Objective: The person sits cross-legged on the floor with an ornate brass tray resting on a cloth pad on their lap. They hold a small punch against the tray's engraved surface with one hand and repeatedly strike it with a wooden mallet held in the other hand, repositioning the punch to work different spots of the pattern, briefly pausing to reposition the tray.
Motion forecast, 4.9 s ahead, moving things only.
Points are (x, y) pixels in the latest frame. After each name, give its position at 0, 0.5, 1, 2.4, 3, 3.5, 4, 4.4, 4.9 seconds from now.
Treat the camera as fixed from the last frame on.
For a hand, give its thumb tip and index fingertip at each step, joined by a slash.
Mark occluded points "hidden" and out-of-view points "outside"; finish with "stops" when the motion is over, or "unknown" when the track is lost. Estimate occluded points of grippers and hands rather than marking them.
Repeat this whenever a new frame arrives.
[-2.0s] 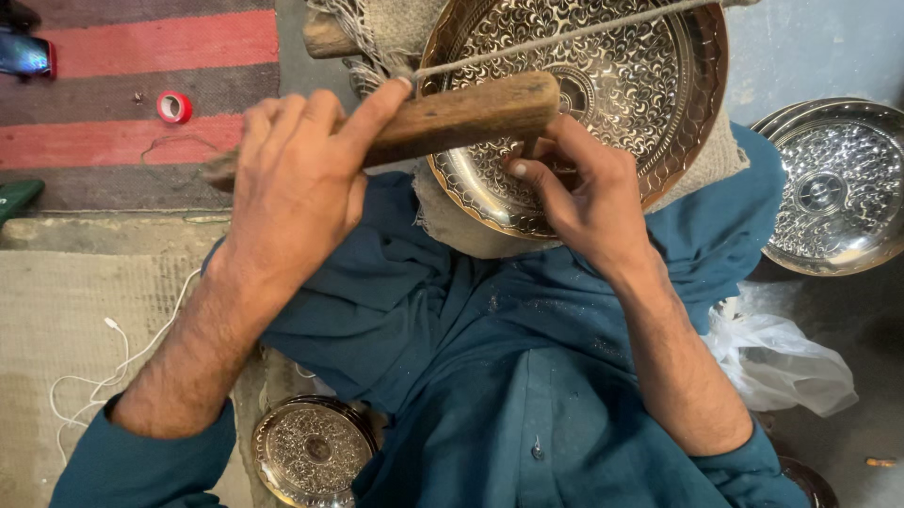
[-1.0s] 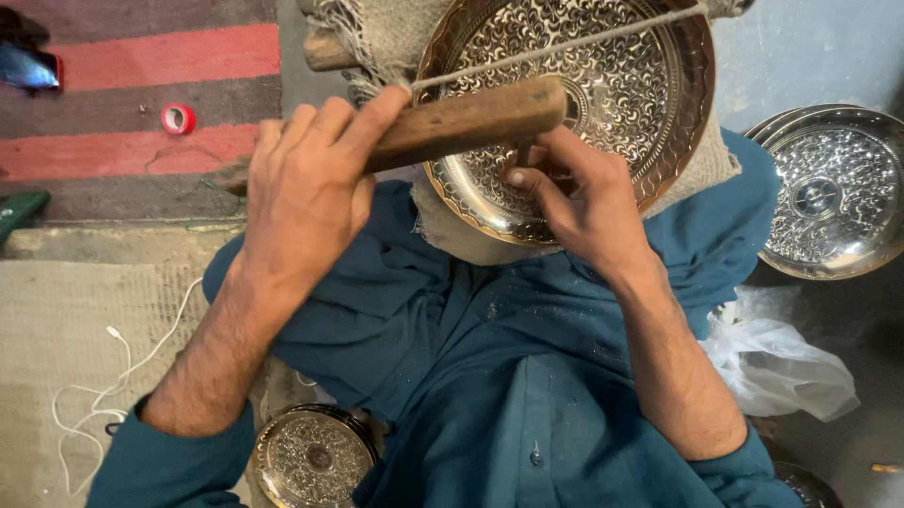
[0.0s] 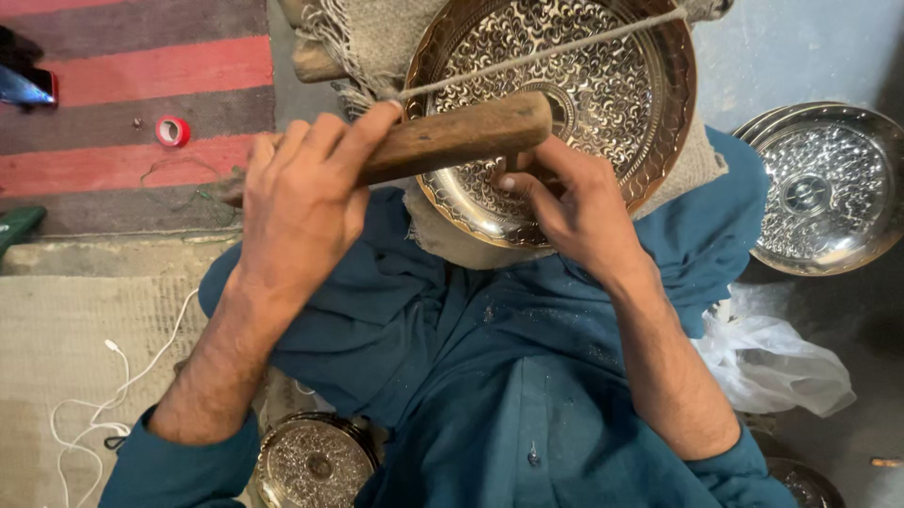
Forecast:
wooden mallet stick: (395, 150) (385, 117) (372, 235) (392, 159) (391, 150) (410, 163) (409, 149) (409, 144) (395, 107)
small metal punch: (511, 165) (548, 134) (511, 148) (515, 131) (510, 139) (509, 141) (505, 143) (502, 145) (498, 149)
left hand: (359, 178)/(390, 99) (351, 195)/(344, 105) (410, 288)/(383, 252) (386, 242)/(354, 160) (392, 224)/(354, 147) (391, 223)/(379, 134) (385, 213)/(370, 133) (387, 205)/(366, 128) (398, 199)/(401, 118)
right hand: (507, 179)/(511, 169) (539, 157)/(533, 128) (516, 175)/(505, 144) (519, 164)/(511, 141) (517, 162)/(503, 138) (516, 167)/(516, 145) (517, 160)/(504, 148) (515, 167)/(498, 145) (511, 169)/(494, 141)

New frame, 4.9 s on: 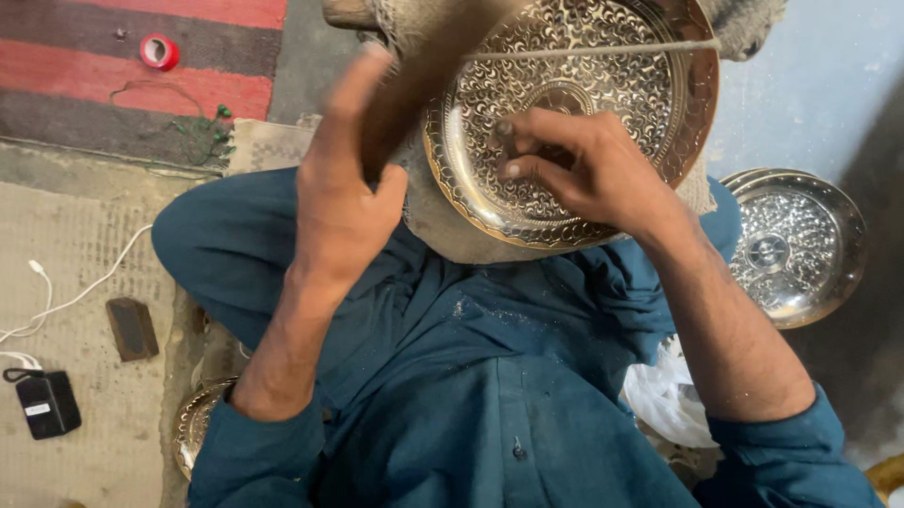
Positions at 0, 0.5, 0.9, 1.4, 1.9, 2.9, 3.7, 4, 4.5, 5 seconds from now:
wooden mallet stick: (412, 78) (379, 79) (420, 100) (405, 130) (408, 123) (344, 199) (406, 102) (417, 102) (396, 126) (391, 82)
small metal punch: (506, 144) (502, 143) (504, 143) (509, 141) (506, 145) (517, 118) (524, 125) (520, 126) (520, 132) (513, 130)
left hand: (394, 173)/(418, 89) (390, 161)/(375, 72) (392, 170)/(392, 86) (393, 210)/(370, 131) (374, 193)/(379, 107) (384, 261)/(359, 223) (368, 175)/(360, 80) (381, 175)/(385, 63) (358, 165)/(385, 80) (364, 160)/(367, 68)

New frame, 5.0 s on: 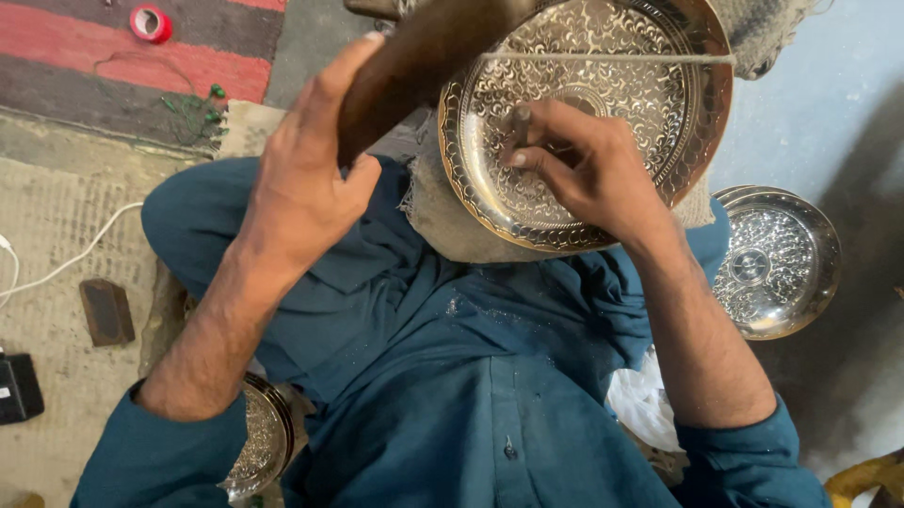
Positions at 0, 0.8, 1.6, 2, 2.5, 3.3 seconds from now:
wooden mallet stick: (403, 73) (390, 128) (389, 69) (422, 85) (395, 66) (417, 89)
small metal punch: (518, 131) (507, 128) (505, 126) stops
left hand: (367, 152)/(382, 57) (381, 220)/(353, 142) (379, 144)/(354, 16) (371, 153)/(376, 52) (368, 150)/(371, 52) (362, 156)/(368, 58)
right hand: (522, 158)/(519, 124) (504, 155)/(502, 134) (504, 157)/(504, 136) (501, 155)/(503, 136) (502, 156)/(499, 138) (500, 153)/(508, 145)

